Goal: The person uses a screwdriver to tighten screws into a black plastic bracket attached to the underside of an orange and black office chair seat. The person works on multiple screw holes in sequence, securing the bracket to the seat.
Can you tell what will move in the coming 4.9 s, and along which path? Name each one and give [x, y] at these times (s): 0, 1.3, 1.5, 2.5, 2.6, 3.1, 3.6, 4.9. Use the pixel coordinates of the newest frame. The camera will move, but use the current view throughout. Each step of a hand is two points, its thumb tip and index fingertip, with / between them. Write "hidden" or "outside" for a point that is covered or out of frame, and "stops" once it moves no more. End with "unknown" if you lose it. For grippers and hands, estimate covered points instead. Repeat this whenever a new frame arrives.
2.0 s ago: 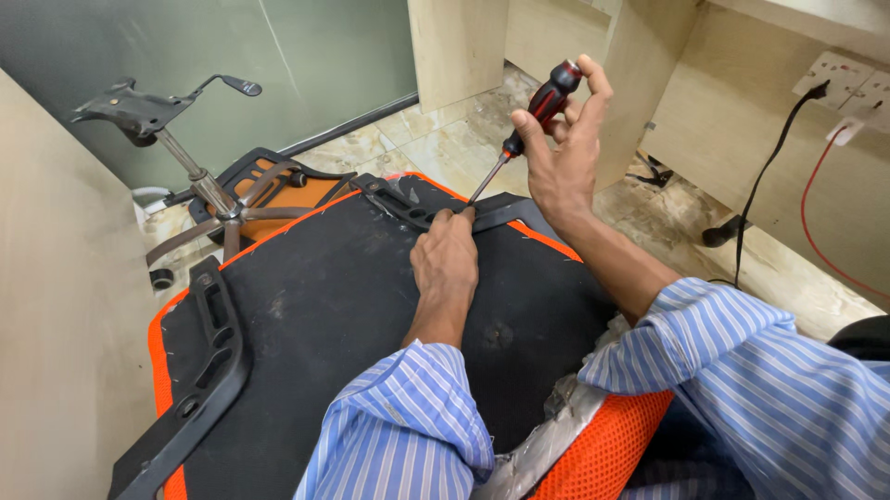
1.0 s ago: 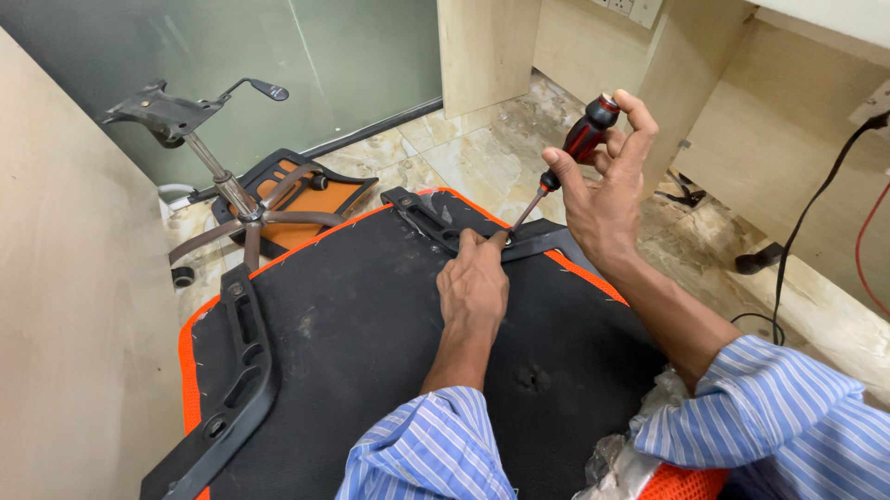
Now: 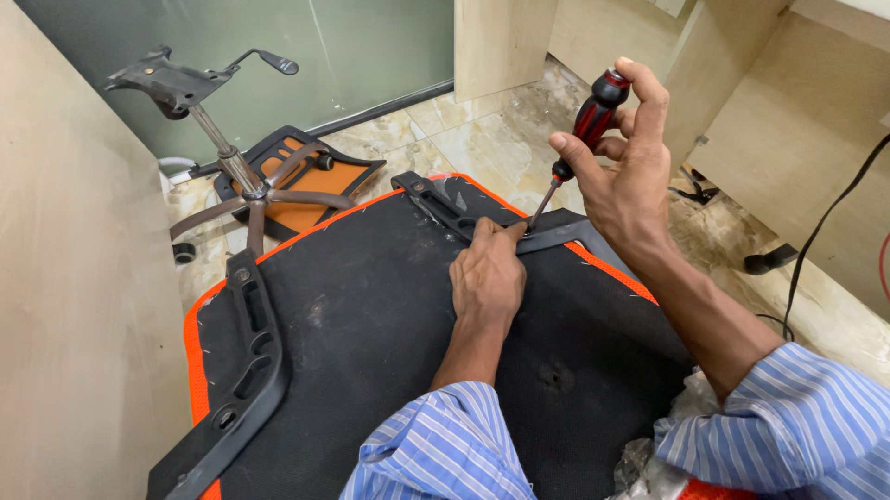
red and black screwdriver: [584, 135] [552, 126] [559, 127] [567, 135] stops
right hand: [557, 139]/[626, 66] [513, 143]/[567, 49] [519, 137]/[578, 54] [530, 142]/[594, 62] [527, 141]/[588, 71] [534, 137]/[596, 68] [527, 143]/[593, 54] [534, 144]/[600, 57]

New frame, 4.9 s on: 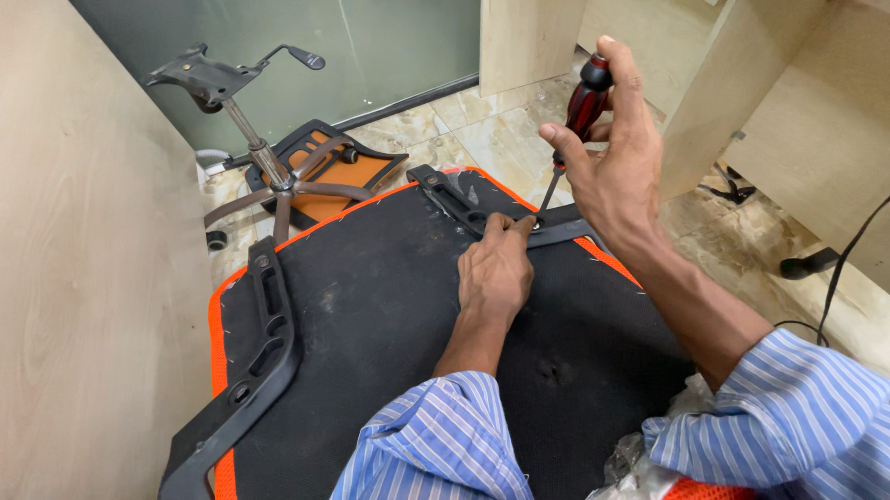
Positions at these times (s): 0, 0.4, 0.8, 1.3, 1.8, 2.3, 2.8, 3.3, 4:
red and black screwdriver: [580, 119] [556, 126] [551, 121] [547, 120] [551, 123] [564, 129] [563, 131] [518, 139] [526, 135]
left hand: [513, 252]/[529, 216] [507, 255]/[522, 220] [505, 253]/[521, 219] [502, 253]/[520, 219] [503, 246]/[522, 221] [503, 248]/[524, 222] [503, 256]/[519, 223] [508, 259]/[513, 227] [501, 244]/[508, 231]
right hand: [545, 134]/[611, 42] [539, 138]/[578, 47] [520, 140]/[573, 38] [533, 134]/[572, 37] [525, 136]/[577, 49] [530, 150]/[599, 45] [535, 167]/[611, 59] [517, 199]/[540, 108] [522, 216]/[519, 177]

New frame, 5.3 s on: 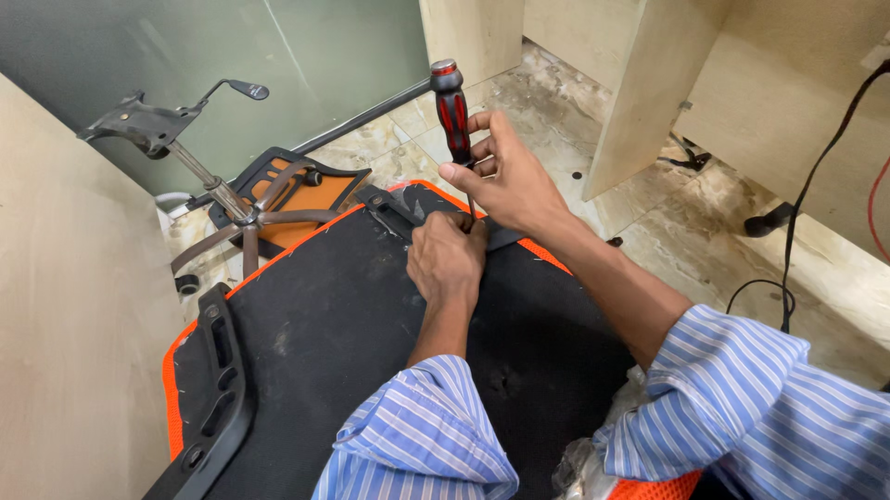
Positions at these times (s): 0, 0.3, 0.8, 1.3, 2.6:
red and black screwdriver: [456, 131] [469, 126] [448, 125] [439, 129] [532, 133]
left hand: [483, 226]/[471, 232] [480, 221]/[467, 225] [486, 220]/[469, 226] [479, 221]/[467, 225] [489, 229]/[454, 215]
right hand: [445, 172]/[468, 134] [438, 132]/[476, 82] [423, 151]/[429, 62] [417, 145]/[417, 58] [524, 124]/[558, 99]

